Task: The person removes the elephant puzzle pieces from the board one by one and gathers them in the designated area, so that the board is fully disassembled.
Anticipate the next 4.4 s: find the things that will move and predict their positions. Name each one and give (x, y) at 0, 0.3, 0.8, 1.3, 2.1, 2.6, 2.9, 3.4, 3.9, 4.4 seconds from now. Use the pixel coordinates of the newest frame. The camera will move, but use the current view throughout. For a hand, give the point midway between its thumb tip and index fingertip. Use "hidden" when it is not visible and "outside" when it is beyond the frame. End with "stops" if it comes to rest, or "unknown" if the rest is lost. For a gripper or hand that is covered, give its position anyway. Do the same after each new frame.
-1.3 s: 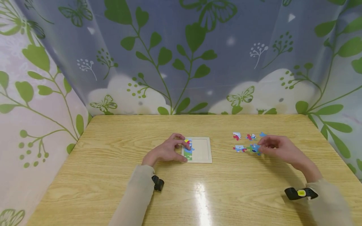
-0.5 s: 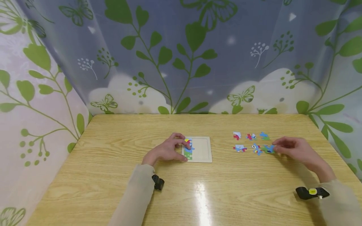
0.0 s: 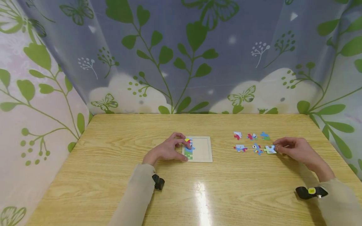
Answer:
left hand: (188, 153) (188, 153) (188, 152) (186, 142) stops
right hand: (270, 144) (270, 144) (264, 142) (250, 140) (229, 139) (221, 137) (216, 138) (204, 139) (195, 140) (193, 142)

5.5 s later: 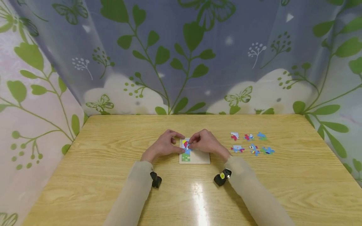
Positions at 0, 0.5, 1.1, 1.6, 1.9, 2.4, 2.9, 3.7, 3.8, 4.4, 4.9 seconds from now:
yellow and red puzzle piece: (186, 144) (186, 143) (186, 143) (186, 142) (186, 142) (188, 141) (196, 143) (215, 149) (218, 150) (233, 157) (240, 161)
right hand: (188, 145) (188, 143) (188, 142) (188, 140) (188, 139) (191, 138) (198, 138) (217, 144) (219, 145) (233, 151) (240, 154)

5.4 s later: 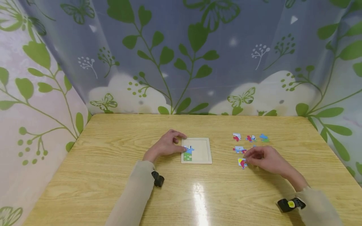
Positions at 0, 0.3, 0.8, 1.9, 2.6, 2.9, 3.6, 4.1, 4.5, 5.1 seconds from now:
light blue puzzle piece: (189, 150) (189, 150) (189, 150) (189, 150) (188, 150) (188, 150) (188, 150) (188, 150) (191, 150) (206, 153)
left hand: (186, 143) (183, 144) (185, 151) stops
right hand: (243, 157) (243, 156) (225, 151) (195, 146) (191, 148) (191, 148) (191, 147) (191, 146) (195, 146) (208, 148)

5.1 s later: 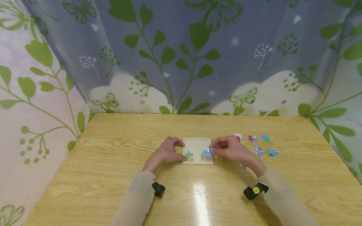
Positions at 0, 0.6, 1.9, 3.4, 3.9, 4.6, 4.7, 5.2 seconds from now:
light blue puzzle piece: (207, 153) (224, 155) (257, 164) (263, 165) stops
right hand: (210, 148) (226, 151) (257, 157) (260, 157) (242, 154) (220, 151) (218, 151) (208, 152)

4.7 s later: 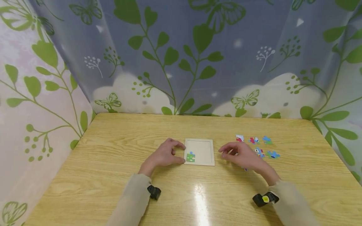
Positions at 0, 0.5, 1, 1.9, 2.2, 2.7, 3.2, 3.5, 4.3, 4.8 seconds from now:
green puzzle piece with white dots: (191, 158) (191, 158) (191, 158) (191, 158) (191, 158) (192, 157) (190, 157) (191, 157) (201, 157) (216, 156)
right hand: (219, 152) (209, 153) (201, 152) (194, 154) (194, 155) (195, 154) (194, 154) (194, 154) (204, 152) (217, 152)

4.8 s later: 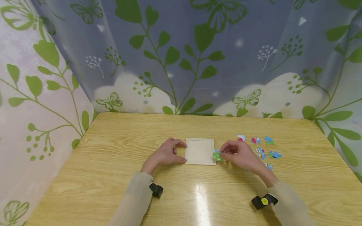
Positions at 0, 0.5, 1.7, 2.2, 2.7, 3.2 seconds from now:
green puzzle piece with white dots: (217, 156) (232, 156) (266, 160) (279, 166) (281, 168) (282, 168)
right hand: (218, 152) (233, 152) (265, 156) (277, 161) stops

